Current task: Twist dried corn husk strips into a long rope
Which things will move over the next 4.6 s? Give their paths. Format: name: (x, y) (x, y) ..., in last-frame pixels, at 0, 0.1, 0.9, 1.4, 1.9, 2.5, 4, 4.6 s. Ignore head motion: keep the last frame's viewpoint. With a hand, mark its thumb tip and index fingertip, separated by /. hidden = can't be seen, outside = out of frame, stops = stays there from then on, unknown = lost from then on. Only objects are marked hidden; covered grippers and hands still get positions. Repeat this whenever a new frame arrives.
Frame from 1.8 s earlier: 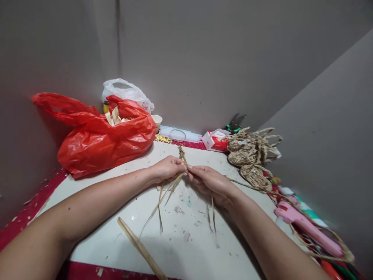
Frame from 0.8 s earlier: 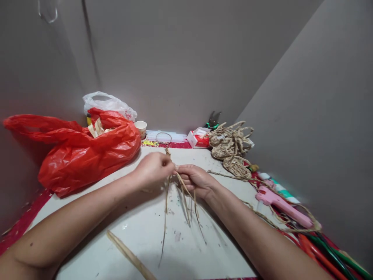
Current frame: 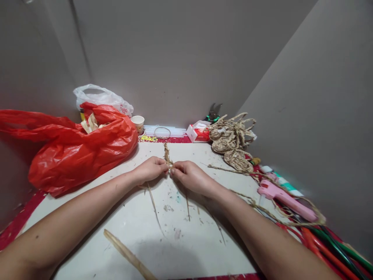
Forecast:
right hand: (172, 171)/(172, 177) (172, 171)/(172, 178) (167, 175)/(176, 188) (168, 163)/(174, 173) unknown

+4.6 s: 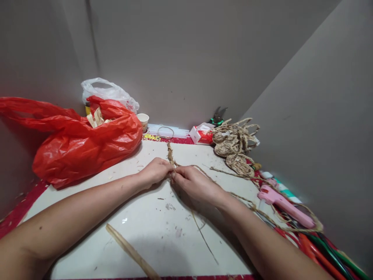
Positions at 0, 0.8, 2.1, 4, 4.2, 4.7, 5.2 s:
wide corn husk strip: (132, 252) (150, 256) (159, 212) (155, 219) (151, 213) (157, 214) (131, 197)
thin corn husk strip: hidden hidden hidden hidden hidden (246, 211) (206, 198)
left hand: (174, 170)/(169, 175) (174, 172)/(173, 178) (175, 163)/(172, 172) (177, 165)/(172, 174) (177, 166)/(174, 174) (179, 167)/(177, 171) (179, 167)/(178, 172)
right hand: (175, 176)/(176, 184) (137, 232)/(145, 239) (170, 187)/(175, 193) unknown

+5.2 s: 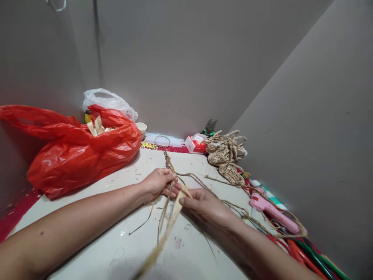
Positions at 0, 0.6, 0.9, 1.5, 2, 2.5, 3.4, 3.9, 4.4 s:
twisted corn husk rope: (170, 166) (166, 199) (168, 166) (171, 167) (172, 169) (173, 171) (172, 168) (170, 168) (165, 169)
wide corn husk strip: (130, 207) (98, 184) stops
thin corn husk strip: (206, 206) (166, 192) (200, 167) (173, 245) (173, 245) (173, 245) (173, 245) (173, 245) (153, 214)
left hand: (178, 175)/(177, 180) (175, 174)/(177, 182) (179, 175)/(176, 181) (180, 175)/(176, 182) (175, 182)/(169, 187) (181, 198)/(178, 204) (176, 178)/(171, 186) (174, 176)/(172, 184) (171, 181)/(171, 185)

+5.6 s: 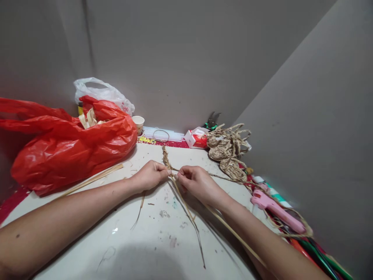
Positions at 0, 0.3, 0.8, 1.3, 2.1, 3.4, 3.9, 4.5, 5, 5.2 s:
thin corn husk strip: (224, 224) (224, 225) (177, 225) (218, 214) (183, 238) hidden hidden hidden hidden hidden
left hand: (174, 173)/(163, 181) (174, 173)/(166, 181) (176, 169)/(167, 177) (173, 173)/(168, 181) (175, 176)/(174, 181) (174, 172)/(172, 179) (175, 173)/(174, 171) (168, 173)/(172, 178) (173, 186)/(175, 182) (172, 186)/(175, 188)
right hand: (177, 177)/(181, 185) (176, 176)/(179, 184) (175, 180)/(174, 175) (173, 176)/(173, 183) (165, 188)/(166, 198) (171, 171)/(172, 182) (172, 172)/(172, 180) (170, 175)/(177, 182) (168, 175)/(178, 188) (168, 174)/(179, 186)

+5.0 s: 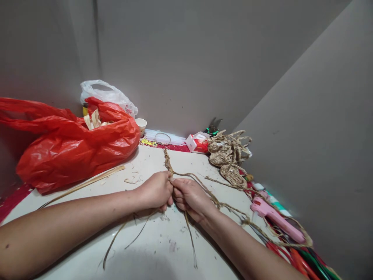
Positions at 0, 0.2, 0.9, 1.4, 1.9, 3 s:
left hand: (174, 190)/(176, 185) (173, 190)/(176, 191) (173, 177)/(170, 184) (174, 183)/(168, 186) (171, 183)/(169, 188) (172, 185)/(170, 188)
right hand: (169, 178)/(179, 192) (170, 177)/(180, 189) (173, 180)/(176, 188) (172, 185)/(174, 194) (167, 186)/(170, 198) (181, 166)/(184, 179)

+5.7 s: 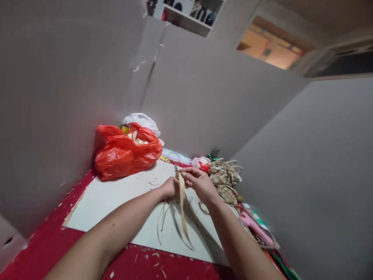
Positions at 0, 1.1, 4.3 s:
twisted corn husk rope: (177, 174) (185, 180) (176, 179)
wide corn husk strip: (182, 202) (172, 233) hidden
left hand: (189, 186)/(188, 189) (186, 187)/(185, 191) (182, 195)/(183, 196)
right hand: (182, 174)/(180, 172) (187, 198)/(188, 204) (179, 176)/(184, 185)

